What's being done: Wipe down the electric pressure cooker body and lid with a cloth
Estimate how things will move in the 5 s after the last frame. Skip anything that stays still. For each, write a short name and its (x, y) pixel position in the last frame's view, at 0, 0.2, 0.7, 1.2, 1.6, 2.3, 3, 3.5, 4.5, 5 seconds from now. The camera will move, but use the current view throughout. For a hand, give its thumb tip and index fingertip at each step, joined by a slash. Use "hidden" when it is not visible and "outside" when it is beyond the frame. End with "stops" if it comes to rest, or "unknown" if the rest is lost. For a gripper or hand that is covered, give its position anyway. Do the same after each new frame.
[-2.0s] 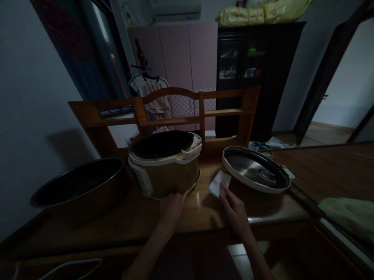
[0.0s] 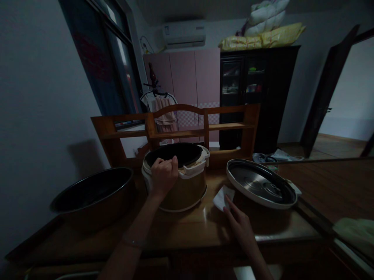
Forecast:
gold and white pressure cooker body: (178, 176) (178, 177) (174, 178) (171, 179) stops
white wiping cloth: (223, 198) (223, 198) (223, 199) (204, 173) (205, 175) (193, 178) (194, 186) (191, 181) (211, 185) (227, 184)
left hand: (175, 160)/(175, 169) (163, 161)/(165, 171) unknown
right hand: (225, 207)/(225, 196) (225, 207)/(225, 196) (225, 207)/(225, 196) (199, 188)/(206, 170) (202, 185)/(201, 173) (185, 195)/(190, 177) (189, 206)/(193, 188) (189, 208)/(191, 187) (223, 196)/(217, 176) (223, 192)/(219, 186)

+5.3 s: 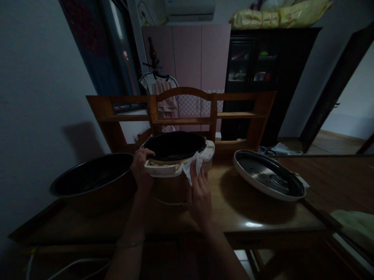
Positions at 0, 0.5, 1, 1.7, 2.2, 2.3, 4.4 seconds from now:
white wiping cloth: (193, 166) (198, 184) (173, 191) (183, 179) (194, 191) (199, 184) (198, 220)
right hand: (192, 184)/(193, 163) (193, 197)/(198, 180) (176, 206)/(170, 185) (180, 198)/(183, 176) (187, 207)/(195, 186) (187, 200)/(199, 180) (209, 242)/(200, 216)

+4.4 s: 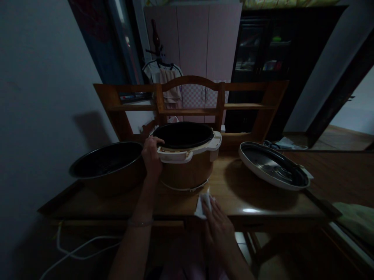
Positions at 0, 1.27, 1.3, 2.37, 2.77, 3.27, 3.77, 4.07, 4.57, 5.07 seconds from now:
white wiping cloth: (203, 205) (138, 209) (136, 209) (207, 200) (231, 197) (231, 198) (231, 198) (243, 185) (224, 146) (223, 150)

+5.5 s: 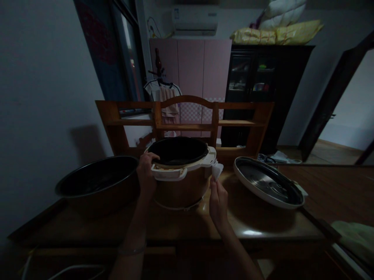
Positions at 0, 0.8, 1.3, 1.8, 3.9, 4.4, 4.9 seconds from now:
white wiping cloth: (216, 170) (223, 168) (227, 166) (216, 170) (212, 187) (207, 196) (212, 184)
right hand: (213, 179)/(206, 183) (219, 182)/(212, 179) (223, 176)/(217, 182) (213, 181)/(205, 183) (211, 189)/(204, 193) (209, 203)/(202, 204) (211, 190)/(205, 185)

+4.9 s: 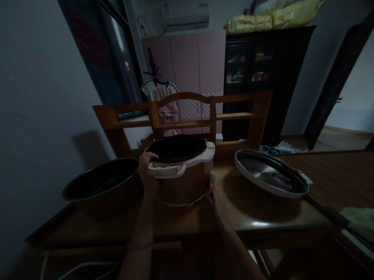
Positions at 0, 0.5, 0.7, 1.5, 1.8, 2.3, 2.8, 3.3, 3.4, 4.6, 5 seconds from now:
white wiping cloth: (213, 179) (202, 185) (186, 189) (200, 182) (211, 182) (211, 181) (206, 179) (206, 176) (206, 177) (210, 183) (210, 184)
right hand: (212, 184)/(207, 181) (196, 200)/(199, 184) (184, 205)/(188, 185) (200, 198)/(199, 180) (212, 188)/(206, 188) (212, 184)/(208, 193) (201, 186)/(201, 189) (204, 186)/(203, 180) (204, 187)/(203, 177) (205, 195)/(207, 180) (204, 197)/(207, 180)

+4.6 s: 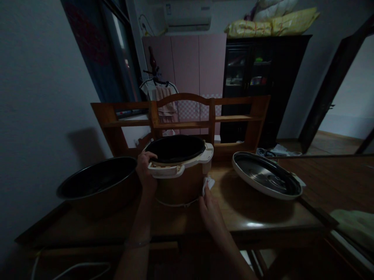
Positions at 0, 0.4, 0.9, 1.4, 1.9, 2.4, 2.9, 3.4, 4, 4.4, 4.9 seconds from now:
white wiping cloth: (208, 184) (208, 185) (211, 175) (211, 177) (195, 190) (192, 192) stops
right hand: (203, 196)/(205, 181) (202, 197)/(205, 181) (208, 184)/(204, 170) (204, 190)/(206, 172) (189, 215)/(198, 185) (190, 220)/(195, 187) (191, 221)/(196, 190) (193, 223)/(196, 190) (197, 222)/(197, 189) (196, 224)/(197, 189) (193, 220)/(196, 187)

